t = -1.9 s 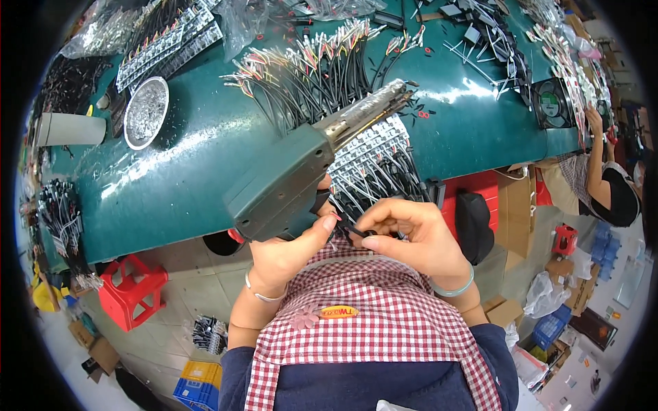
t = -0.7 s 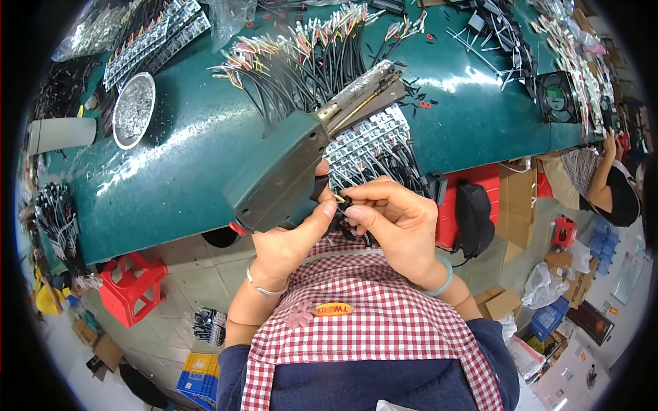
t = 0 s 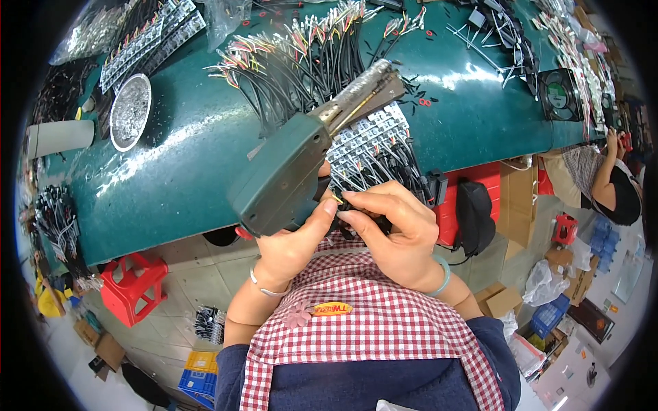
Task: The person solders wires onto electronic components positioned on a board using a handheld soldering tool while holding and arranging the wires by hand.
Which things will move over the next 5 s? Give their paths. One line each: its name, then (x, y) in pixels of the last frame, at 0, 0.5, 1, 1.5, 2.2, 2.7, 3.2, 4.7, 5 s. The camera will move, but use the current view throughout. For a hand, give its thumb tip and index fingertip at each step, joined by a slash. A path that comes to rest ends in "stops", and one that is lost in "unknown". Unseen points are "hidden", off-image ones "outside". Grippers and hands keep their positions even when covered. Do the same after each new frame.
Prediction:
green soldering gun: (291, 159) (300, 158) (287, 205) (284, 241) (280, 247) (293, 246) (273, 252) (123, 216) (147, 212)
short black cable with connector: (347, 206) (353, 198) (365, 167) (365, 166) (364, 165) (362, 166) (363, 165) hidden hidden
left hand: (334, 203)/(316, 159) (337, 202)/(317, 162) (310, 225)/(303, 210) (294, 254)/(286, 238) (288, 257)/(284, 243) (292, 255)/(289, 243) (281, 261)/(276, 243) (151, 220)/(134, 213) (173, 212)/(154, 203)
right hand: (345, 218)/(347, 197) (355, 204)/(359, 186) (369, 173)/(373, 163) (368, 172)/(373, 162) (367, 172)/(371, 162) (368, 173)/(371, 162) (368, 172)/(371, 162) (376, 166)/(378, 158) (285, 12)/(290, 5)

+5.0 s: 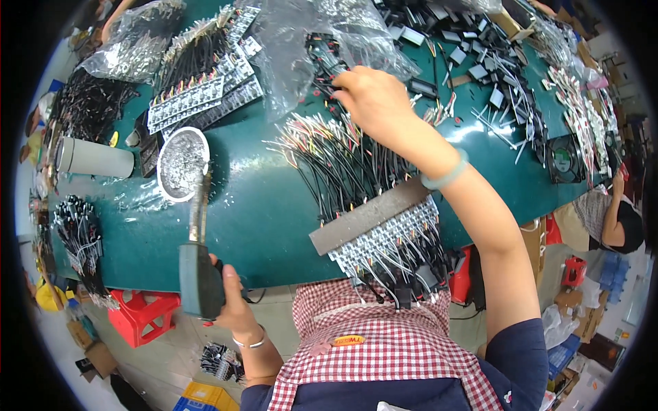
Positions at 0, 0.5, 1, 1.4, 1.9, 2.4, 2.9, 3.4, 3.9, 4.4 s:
green soldering gun: (197, 263) (221, 257) (300, 228) (327, 242) (337, 237) (339, 237) (324, 236) (327, 236) (330, 238) (313, 274)
short black cable with connector: (331, 89) (376, 131) (374, 271) (372, 293) (374, 269) (375, 275) (369, 275) (369, 274) (371, 276) (387, 254)
left hand: (225, 267)/(206, 256) (259, 268)/(235, 250) (343, 257)/(313, 223) (357, 277)/(339, 249) (362, 271)/(348, 241) (364, 268)/(354, 250) (353, 267)/(336, 236) (352, 268)/(341, 237) (357, 268)/(346, 238) (338, 298)/(328, 278)
right hand: (338, 94)/(341, 87) (383, 139)/(386, 131) (392, 283)/(394, 275) (380, 300)/(381, 273) (371, 278)/(371, 262) (373, 278)/(376, 268) (371, 279)/(376, 270) (373, 278)/(379, 270) (377, 279)/(383, 273) (391, 256)/(394, 249)

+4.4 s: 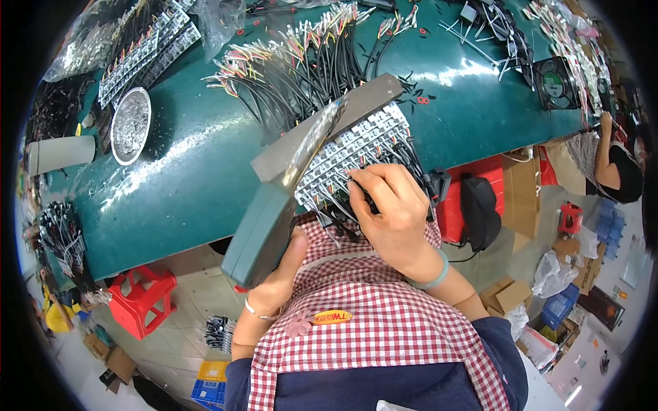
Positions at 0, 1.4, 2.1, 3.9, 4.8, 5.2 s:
green soldering gun: (267, 214) (276, 260) (288, 256) (290, 247) (270, 257) (276, 256)
short black cable with connector: (353, 181) (352, 178) (352, 177) (366, 178) (354, 172) (353, 179)
left hand: (301, 240)/(285, 217) (287, 272)/(280, 261) (292, 270)/(283, 253) (297, 260)/(280, 243) (284, 269)/(273, 255) (287, 270)/(277, 255)
right hand: (358, 184)/(359, 172) (360, 182)/(360, 170) (358, 181)/(361, 170) (371, 184)/(370, 174) (360, 177)/(358, 168) (358, 183)/(358, 172)

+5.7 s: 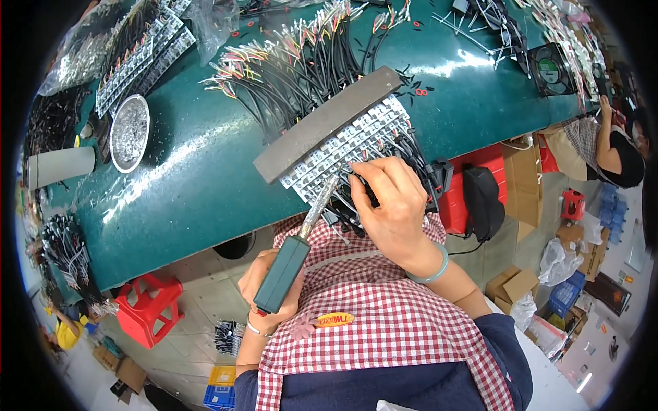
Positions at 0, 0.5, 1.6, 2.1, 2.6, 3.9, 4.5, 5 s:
green soldering gun: (289, 257) (248, 276) (276, 262) (278, 259) (129, 353) (187, 237) (204, 188) (247, 193)
short black cable with connector: hidden hidden hidden hidden hidden (272, 5) (311, 187) (322, 230)
left hand: (299, 268)/(289, 257) (269, 273)/(259, 265) (285, 273)/(279, 259) (285, 271)/(281, 257) (143, 297)/(137, 302) (217, 242)/(195, 229) (266, 214)/(219, 178) (297, 227)/(258, 187)
right hand: (359, 178)/(358, 167) (352, 174)/(353, 163) (356, 179)/(362, 170) (354, 180)/(359, 168) (357, 179)/(362, 168) (288, 4)/outside (317, 199)/(302, 184) (321, 237)/(313, 215)

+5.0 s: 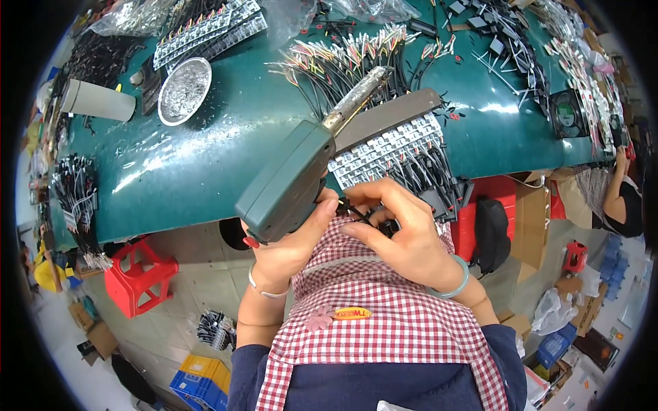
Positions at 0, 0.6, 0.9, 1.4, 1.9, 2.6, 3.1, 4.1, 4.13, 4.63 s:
green soldering gun: (297, 164) (308, 157) (311, 155) (306, 169) (314, 167) (288, 240) (303, 246) (299, 251) (300, 250) (296, 256)
short black cable with connector: (357, 213) (355, 202) (353, 205) (355, 201) (366, 196) (375, 180) stops
left hand: (334, 206)/(310, 160) (339, 202)/(321, 159) (339, 204)/(324, 158) (344, 204)/(333, 168) (353, 198)/(336, 166) (305, 251)/(297, 237) (308, 258)/(302, 243) (306, 261)/(300, 242) (306, 260)/(300, 243) (303, 262)/(297, 247)
right hand: (353, 221)/(351, 198) (354, 210)/(355, 196) (354, 212)/(353, 198) (357, 207)/(361, 194) (368, 201)/(375, 189) (379, 185)/(383, 175) stops

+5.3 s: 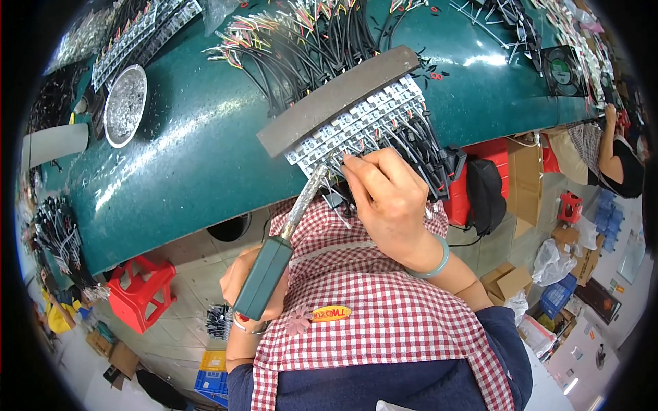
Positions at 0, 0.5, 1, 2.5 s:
green soldering gun: (270, 260) (278, 253) (133, 345) (186, 182)
left hand: (279, 266)/(269, 251) (284, 265)/(277, 254) (154, 302)/(152, 295) (241, 191)/(200, 163)
right hand: (351, 169)/(352, 160) (351, 171)/(350, 159) (354, 172)/(350, 159) (364, 111)/(350, 95)

